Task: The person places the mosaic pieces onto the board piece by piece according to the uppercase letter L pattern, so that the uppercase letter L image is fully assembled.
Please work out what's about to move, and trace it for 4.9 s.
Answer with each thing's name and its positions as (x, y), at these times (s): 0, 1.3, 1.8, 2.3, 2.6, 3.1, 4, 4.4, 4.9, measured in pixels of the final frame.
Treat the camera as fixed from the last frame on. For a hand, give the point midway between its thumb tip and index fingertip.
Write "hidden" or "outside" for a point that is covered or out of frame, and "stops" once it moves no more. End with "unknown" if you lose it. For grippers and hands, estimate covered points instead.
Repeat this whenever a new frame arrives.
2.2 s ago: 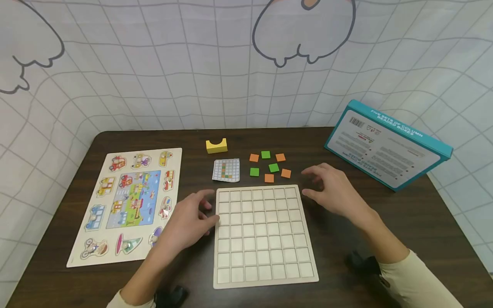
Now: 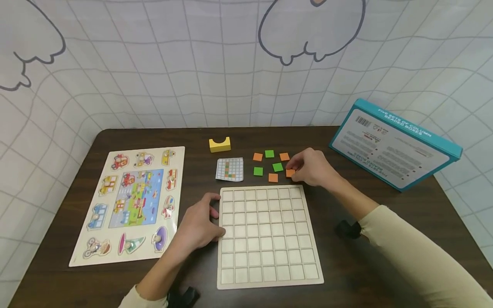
orange square mosaic tile: (290, 173) (273, 185) (259, 199) (253, 204) stops
right hand: (289, 173) (271, 187) (260, 200) (254, 204) (252, 204) (251, 204) (256, 197) (266, 185) (276, 171)

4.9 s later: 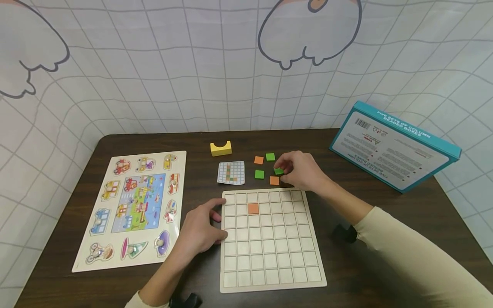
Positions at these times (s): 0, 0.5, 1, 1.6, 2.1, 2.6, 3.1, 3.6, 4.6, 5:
green square mosaic tile: (279, 171) (279, 170) (279, 171) (279, 170) (282, 170) (281, 174) (276, 183) (271, 196) (257, 218) (253, 219)
right hand: (277, 173) (277, 171) (275, 171) (277, 171) (279, 170) (278, 174) (274, 185) (269, 196) (256, 217) (253, 219)

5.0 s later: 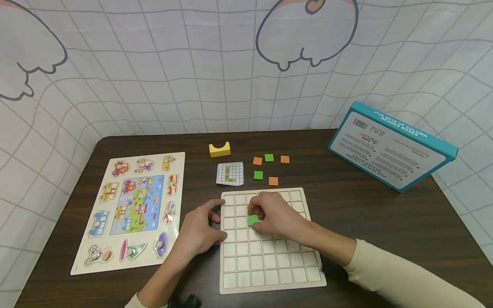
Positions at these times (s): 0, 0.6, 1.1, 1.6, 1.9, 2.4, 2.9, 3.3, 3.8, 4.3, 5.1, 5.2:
orange square mosaic tile: (273, 181) (273, 181) (273, 181) (273, 181) (273, 181) (273, 181) (273, 180) (273, 181) (274, 179) (276, 181) (269, 196) (267, 200)
right hand: (253, 219) (252, 219) (254, 216) (263, 199) (272, 187) (273, 181) (271, 180) (270, 180) (271, 179) (273, 182) (267, 197) (265, 201)

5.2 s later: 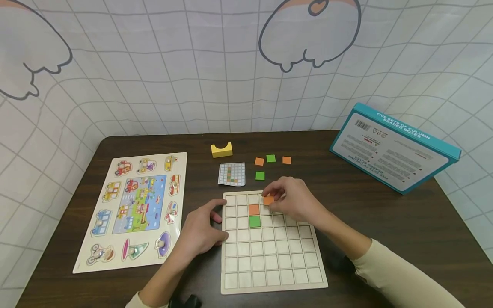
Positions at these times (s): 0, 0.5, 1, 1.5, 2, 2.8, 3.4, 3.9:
orange square mosaic tile: (269, 200) (261, 213) (258, 227) (256, 232) stops
right hand: (266, 201) (259, 214) (254, 227) (255, 231) (257, 231) (256, 227) (261, 216) (266, 198)

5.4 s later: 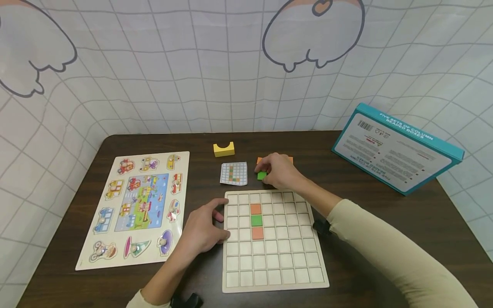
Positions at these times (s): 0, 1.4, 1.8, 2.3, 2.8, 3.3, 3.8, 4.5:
green square mosaic tile: (262, 175) (266, 183) (267, 189) (266, 197) (266, 210) (263, 227) (260, 237) (259, 244)
right hand: (259, 177) (263, 184) (265, 190) (265, 197) (263, 210) (261, 227) (259, 237) (258, 243)

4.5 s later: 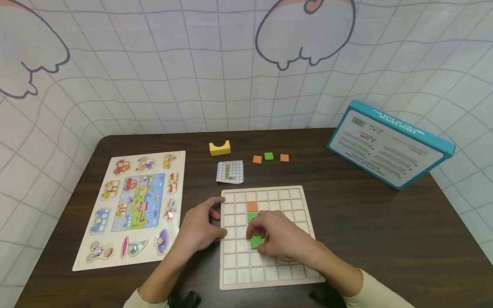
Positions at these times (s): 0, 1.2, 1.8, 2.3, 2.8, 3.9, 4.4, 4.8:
right hand: (254, 240) (255, 241) (254, 241) (255, 236) (260, 223) (280, 175) (284, 159) (283, 157)

